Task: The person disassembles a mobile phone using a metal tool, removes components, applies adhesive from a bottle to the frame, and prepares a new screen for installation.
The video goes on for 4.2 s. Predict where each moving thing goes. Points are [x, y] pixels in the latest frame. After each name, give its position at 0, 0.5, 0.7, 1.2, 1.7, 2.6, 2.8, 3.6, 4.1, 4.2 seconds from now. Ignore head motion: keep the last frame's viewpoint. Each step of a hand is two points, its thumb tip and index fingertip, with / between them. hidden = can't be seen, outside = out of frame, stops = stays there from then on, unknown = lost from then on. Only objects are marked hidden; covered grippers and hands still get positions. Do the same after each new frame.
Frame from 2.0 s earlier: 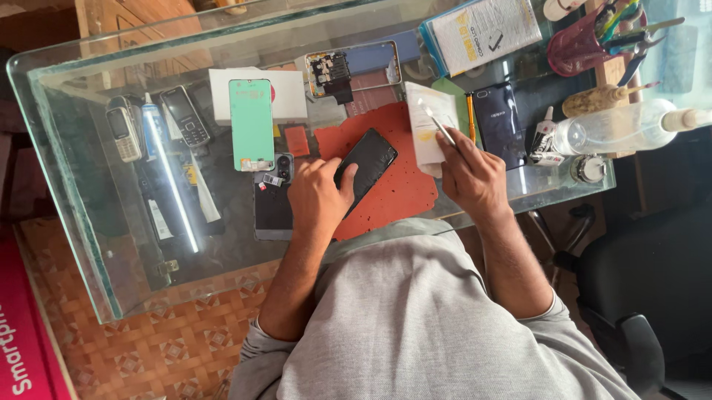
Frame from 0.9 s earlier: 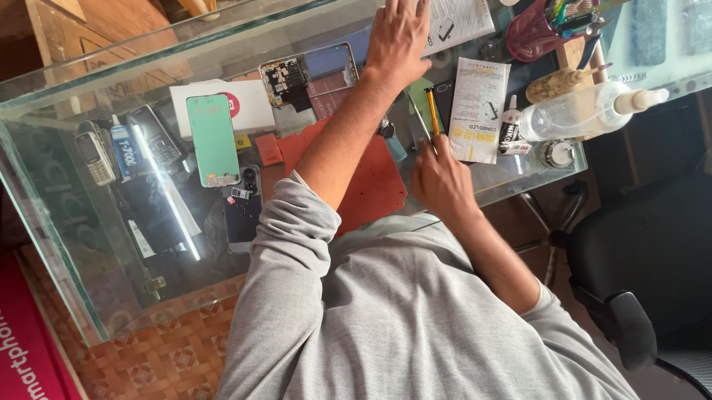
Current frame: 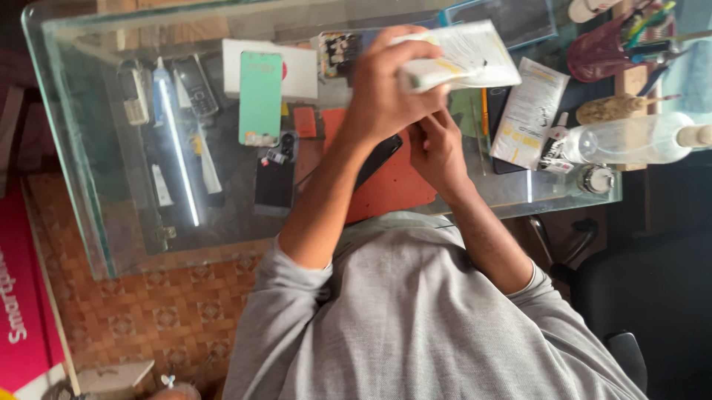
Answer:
disassembled black smartphone body: [376, 159] [376, 159] [376, 159] [376, 159] [376, 159] [376, 159] [376, 159] [376, 159] [378, 145] [371, 145]
white printed LCD sleeve: [456, 58] [139, 184] [146, 194] [333, 147] [330, 113] [427, 92] stops
replacement screen, black front and green back: hidden hidden hidden hidden [482, 119] [472, 126] [453, 107] [465, 126] [467, 121] [455, 124]
left hand: [439, 87]/[434, 51] [134, 213]/[86, 169] [190, 207]/[137, 133] [379, 177]/[377, 103] [361, 153]/[349, 70] [400, 161]/[407, 153] [390, 151]/[399, 148] [382, 150]/[377, 139] [386, 154]/[369, 132] [374, 145]/[361, 137]
right hand: [414, 122]/[412, 106] [261, 176]/[250, 159] [332, 135]/[325, 134] [389, 158]/[393, 139] [536, 119]/[538, 122] [515, 105]/[520, 103] [426, 152]/[432, 129] [423, 181]/[430, 166] [432, 173]/[435, 147] [424, 174]/[430, 148]

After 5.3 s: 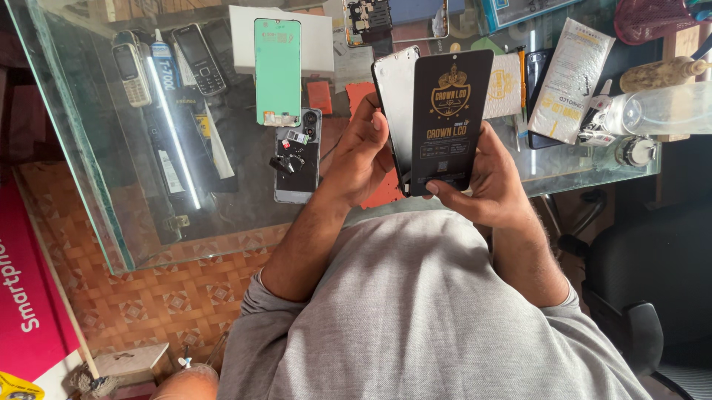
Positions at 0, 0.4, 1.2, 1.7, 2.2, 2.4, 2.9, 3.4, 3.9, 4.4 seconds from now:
disassembled black smartphone body: [400, 120] [401, 119] [394, 132] [388, 128] [375, 121] [369, 119] [363, 128] [374, 123] [394, 99] [424, 90]
white printed LCD sleeve: [498, 87] [498, 87] [498, 87] [474, 77] [479, 53] [483, 58] [503, 63] stops
replacement screen, black front and green back: [449, 122] [451, 121] [498, 86] [465, 99] [477, 64] [466, 75] [479, 64] stops
left hand: [376, 113]/[400, 99] [380, 115]/[399, 97] [378, 117]/[374, 130] [384, 132]/[367, 113] [383, 135]/[348, 106] [387, 139]/[337, 95] [375, 138]/[334, 116] [372, 125]/[370, 131] [369, 111]/[378, 111] [366, 105]/[374, 104]
right hand: [433, 187]/[444, 121] [435, 186]/[447, 117] [530, 102]/[530, 85] [474, 125]/[472, 84] [463, 108]/[487, 71] [454, 106]/[482, 76] [454, 92]/[485, 71] [422, 135]/[442, 111] [416, 148]/[395, 149] [405, 154]/[412, 128]

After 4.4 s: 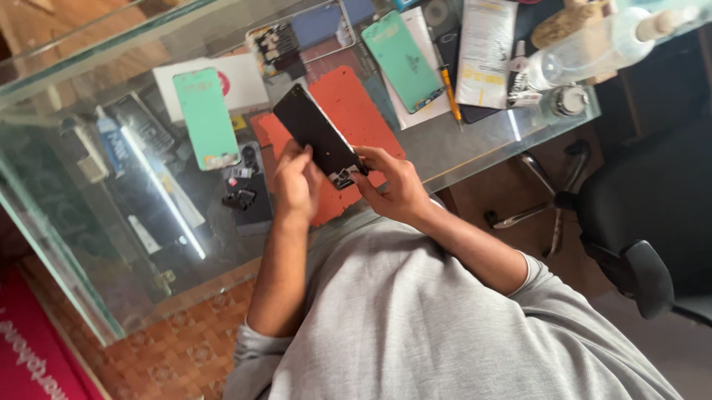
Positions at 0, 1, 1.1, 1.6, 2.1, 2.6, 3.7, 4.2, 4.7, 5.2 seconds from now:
disassembled black smartphone body: [319, 136] [306, 213] [304, 208] [299, 190] [365, 217] [372, 226] [379, 225] [379, 227] [373, 225] [362, 220]
left hand: [305, 141]/[312, 137] [288, 198]/[318, 194] [291, 199]/[318, 191] [264, 223]/[306, 172] [344, 191]/[368, 164] [361, 205]/[364, 200] [361, 204]/[364, 205] [360, 207]/[366, 205] [359, 194]/[363, 197] [343, 186]/[349, 155]
right hand: [353, 176]/[353, 150] [375, 208]/[379, 197] [374, 204]/[374, 195] [371, 182]/[360, 166] [379, 161]/[377, 157] [396, 197]/[390, 186] [405, 201]/[400, 187] [399, 203]/[398, 195] [390, 198]/[386, 186] [377, 180]/[381, 171]

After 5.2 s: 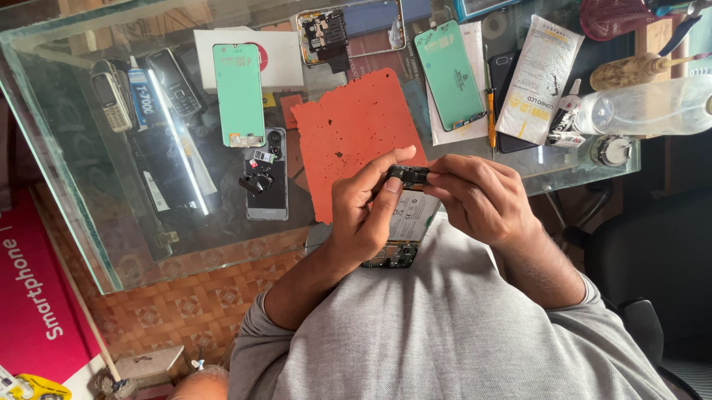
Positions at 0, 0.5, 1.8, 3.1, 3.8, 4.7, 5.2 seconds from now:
left hand: [394, 179]/[408, 150] [401, 180]/[412, 157] [408, 184]/[418, 147] [395, 167]/[404, 148] [393, 175]/[404, 149] [402, 174]/[411, 155] [401, 174]/[409, 155]
right hand: [428, 181]/[436, 174] [426, 183]/[434, 175] [435, 176]/[451, 170] [410, 185]/[410, 173] [426, 177]/[432, 162] [425, 172]/[434, 177] [433, 174]/[444, 140]

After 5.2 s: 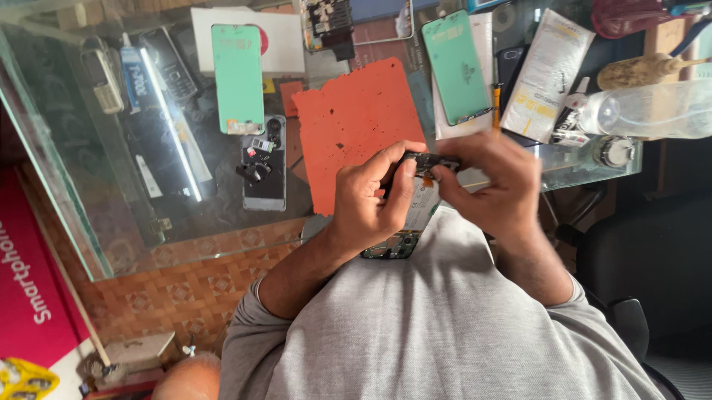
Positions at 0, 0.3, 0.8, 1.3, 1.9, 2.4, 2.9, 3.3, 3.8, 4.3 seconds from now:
disassembled black smartphone body: [415, 207] [412, 205] [435, 184] [444, 193] [448, 179] [449, 174] stops
left hand: [411, 165]/[421, 146] [402, 166]/[412, 142] [433, 142]/[442, 125] [444, 157]/[455, 138] [444, 169]/[461, 145] [444, 166]/[458, 137] [443, 165]/[457, 136] [437, 171]/[459, 135] [425, 164]/[443, 129] [434, 169]/[456, 132]
right hand: [444, 167]/[458, 132] [432, 173]/[435, 157] [453, 158]/[460, 146] [467, 165]/[476, 154] [456, 176]/[476, 155] [454, 170]/[474, 149] [456, 167]/[476, 146] [458, 167]/[476, 148] [461, 160]/[467, 137] [462, 160]/[473, 138]

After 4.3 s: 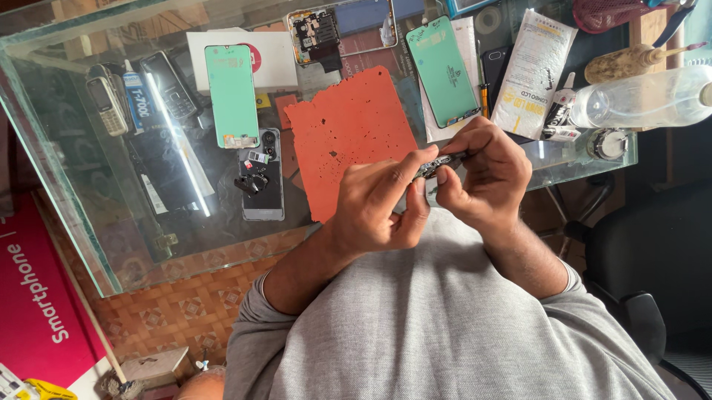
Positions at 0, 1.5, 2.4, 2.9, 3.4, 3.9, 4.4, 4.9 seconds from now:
disassembled black smartphone body: [432, 180] [341, 141] [345, 143] [340, 134] stops
stained brown nozzle bottle: [620, 64] [620, 64] [590, 87] [392, 120] [393, 117] [400, 120] [401, 128] [403, 146]
left hand: [415, 178]/[430, 142] [342, 127]/[329, 81] [344, 128]/[329, 87] [342, 123]/[324, 81] stops
right hand: [443, 167]/[454, 144] outside [549, 91]/[544, 97] [381, 128]/[394, 96] [383, 124]/[393, 95] [389, 127]/[401, 98] [392, 137]/[402, 109] [396, 154]/[404, 124]

